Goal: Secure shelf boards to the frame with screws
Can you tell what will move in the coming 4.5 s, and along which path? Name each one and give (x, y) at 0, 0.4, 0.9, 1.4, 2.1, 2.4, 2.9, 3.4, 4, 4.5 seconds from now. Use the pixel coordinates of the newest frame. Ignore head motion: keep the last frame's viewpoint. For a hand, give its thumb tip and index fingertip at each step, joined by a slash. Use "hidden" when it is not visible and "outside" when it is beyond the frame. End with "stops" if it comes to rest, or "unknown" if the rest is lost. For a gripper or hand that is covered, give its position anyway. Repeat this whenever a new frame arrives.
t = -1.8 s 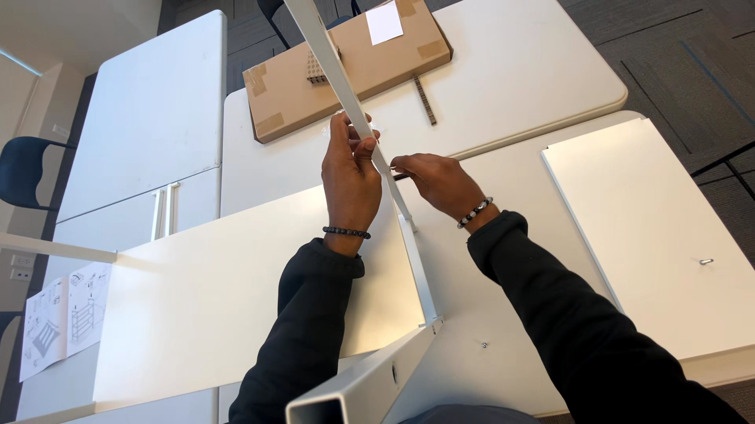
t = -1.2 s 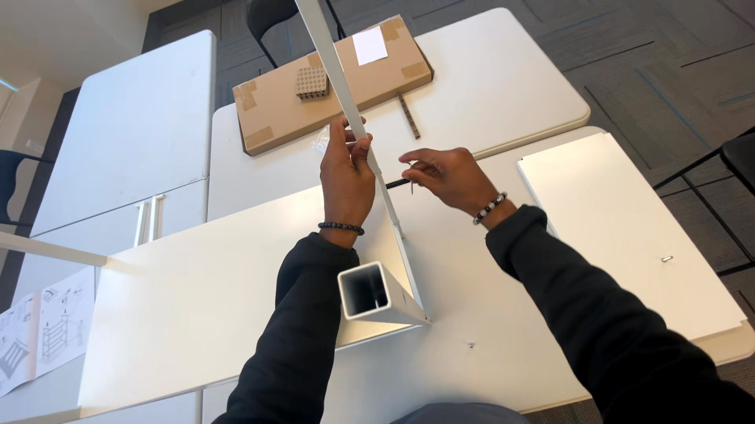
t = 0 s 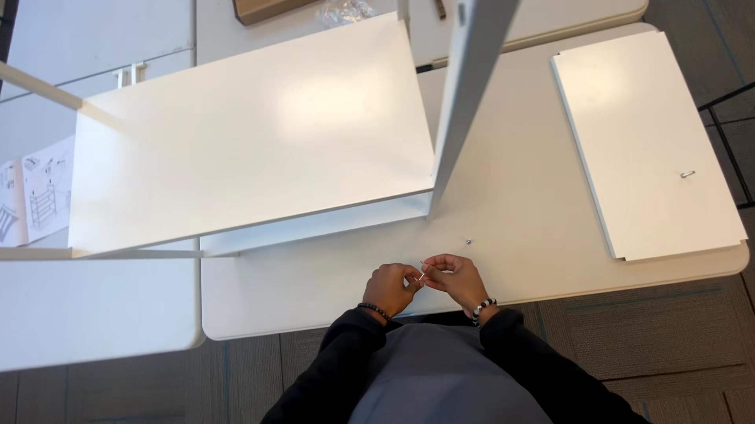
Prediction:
silver Allen key: (422, 274) (397, 266) (389, 266) (411, 272) (389, 261) stops
small silver screw: (468, 241) (468, 241) (468, 241) (468, 241) (467, 242) (466, 242) (472, 239) (401, 183) (409, 176) (410, 178)
small silver screw: (687, 174) (687, 174) (687, 174) (687, 174) (687, 174) (689, 171) (559, 181) (447, 133) (434, 65) (425, 20)
left hand: (419, 284)/(419, 279) (389, 277)/(390, 275) (375, 279)/(373, 281) (423, 278)/(419, 279) (484, 238)/(479, 235) (473, 241)/(474, 231) (486, 239)/(486, 225) (418, 182)/(401, 172) (433, 179)/(409, 167) (427, 184)/(403, 164)
right hand: (423, 269)/(424, 265) (408, 272)/(406, 262) (415, 277)/(419, 268) (488, 286)/(493, 275) (682, 181)/(705, 162) (684, 168)/(684, 170) (552, 187)/(549, 183) (443, 146)/(441, 131) (421, 50)/(414, 38) (402, 28)/(402, 21)

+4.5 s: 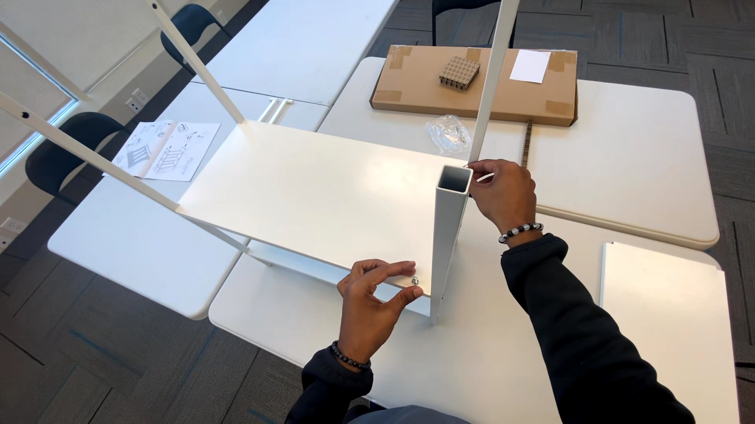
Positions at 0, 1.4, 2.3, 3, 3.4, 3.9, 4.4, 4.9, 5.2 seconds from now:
white shelf board: (670, 336) (670, 336) (696, 372) (676, 405) outside hidden hidden outside outside
small silver screw: (415, 280) hidden hidden hidden hidden hidden (399, 304) stops
left hand: (424, 291)/(414, 268) (627, 372)/(631, 368) (647, 291)/(643, 258) (636, 310)/(628, 268) (683, 261)/(635, 238) outside outside outside outside

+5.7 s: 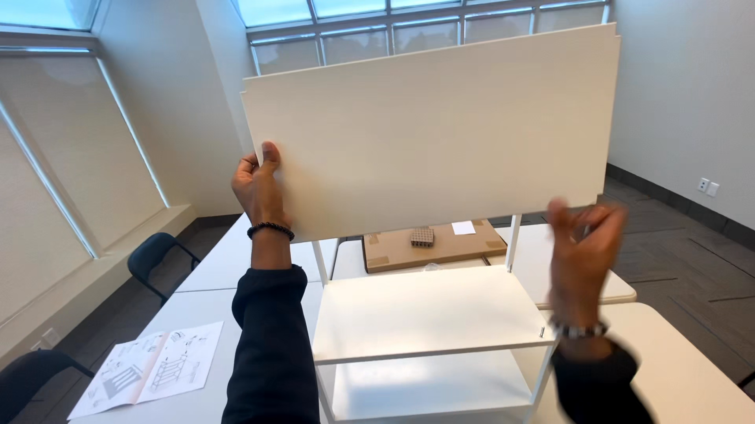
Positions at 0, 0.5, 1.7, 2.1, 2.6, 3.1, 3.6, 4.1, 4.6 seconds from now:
white shelf board: (431, 135) (419, 136) (434, 156) (433, 162) (428, 185) (431, 216) (432, 234) (429, 248) (428, 256)
left hand: (268, 139)/(271, 153) (266, 143)/(268, 157) (389, 202)/(369, 199) (391, 206)/(370, 205) (390, 222)/(370, 224) (391, 249)/(375, 253) (394, 265)/(378, 274) (396, 280)/(381, 285) (398, 285)/(381, 291)
right hand: (545, 198)/(582, 187) (485, 179)/(485, 173) (489, 204)/(492, 191) (487, 210)/(494, 195) (482, 226)/(490, 211) (482, 247)/(491, 231) (480, 261)/(489, 245) (477, 280)/(486, 264) (476, 284)/(483, 270)

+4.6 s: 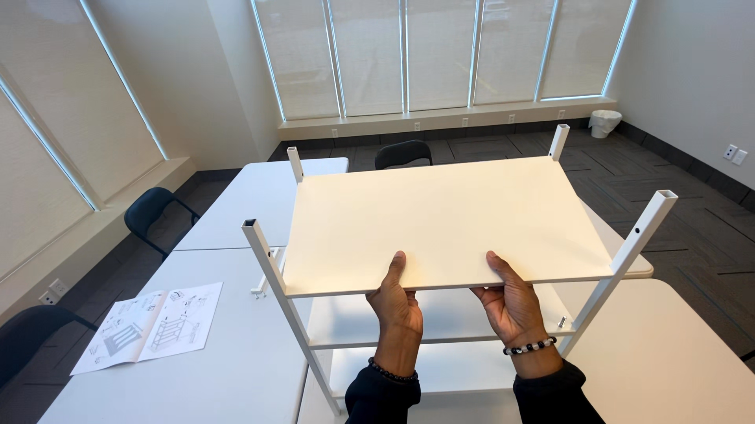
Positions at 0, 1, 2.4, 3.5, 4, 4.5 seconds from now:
white shelf board: (439, 224) (445, 198) (432, 212) (506, 181) (529, 177) (537, 179)
left hand: (403, 255)/(383, 260) (403, 222)/(382, 229) (565, 214)/(536, 207) (587, 201)/(543, 192) (614, 205)/(566, 193) (600, 211)/(574, 204)
right hand: (492, 257)/(500, 241) (500, 220)/(508, 206) (566, 235)/(552, 231) (606, 175)/(572, 167) (591, 192)/(569, 194) (540, 236)/(538, 237)

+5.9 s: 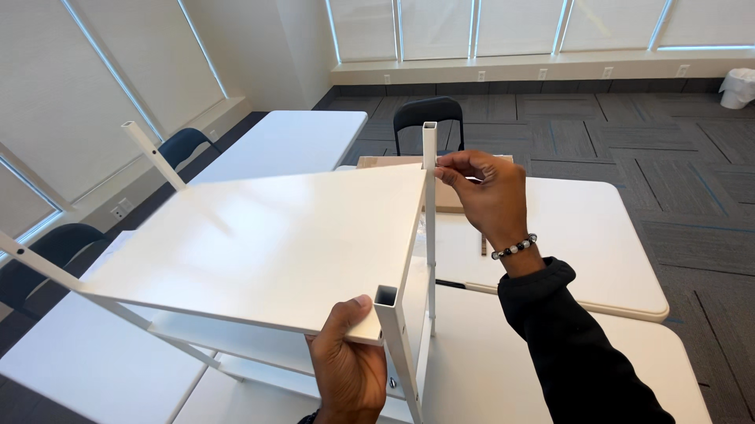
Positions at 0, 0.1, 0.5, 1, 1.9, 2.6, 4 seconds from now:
white shelf board: (271, 247) (277, 254) (264, 243) (262, 234) (248, 227) (245, 223) (242, 224)
left hand: (363, 301)/(336, 280) (361, 304)/(330, 277) (364, 301)/(323, 267) (366, 297)/(330, 263) (368, 298)/(342, 265) (366, 296)/(335, 258) (365, 296)/(333, 259)
right hand: (434, 173)/(439, 161) (435, 174)/(439, 163) (433, 174)/(439, 163) (436, 173)/(439, 162) (431, 162)/(439, 168) (442, 147)/(442, 195) (441, 159)/(444, 178)

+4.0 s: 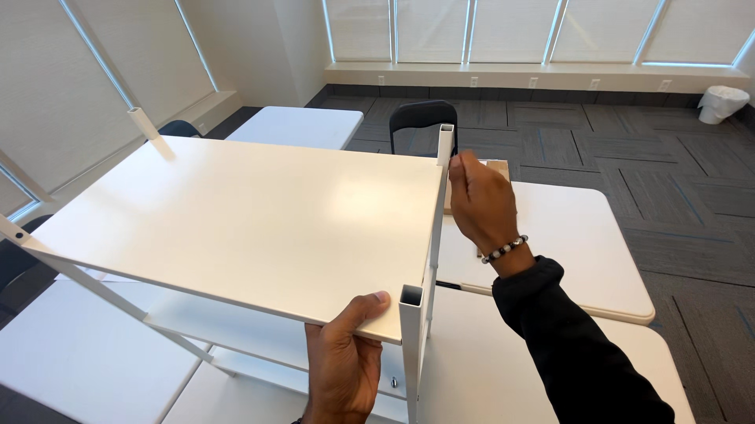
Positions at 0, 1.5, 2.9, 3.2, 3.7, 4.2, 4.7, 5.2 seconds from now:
white shelf board: (257, 220) (258, 227) (252, 219) (257, 213) (266, 215) (279, 224) (276, 237) (276, 237)
left hand: (383, 297)/(347, 259) (386, 298)/(353, 259) (384, 300)/(354, 256) (384, 298)/(355, 260) (384, 300)/(359, 262) (387, 304)/(368, 267) (353, 377)/(361, 357) (363, 396)/(370, 388)
right hand: (455, 161)/(455, 181) (461, 154)/(457, 191) (437, 227)/(443, 272) (450, 279)/(444, 319) (423, 352)/(422, 346) (396, 369)/(420, 343) (381, 397)/(393, 398) outside

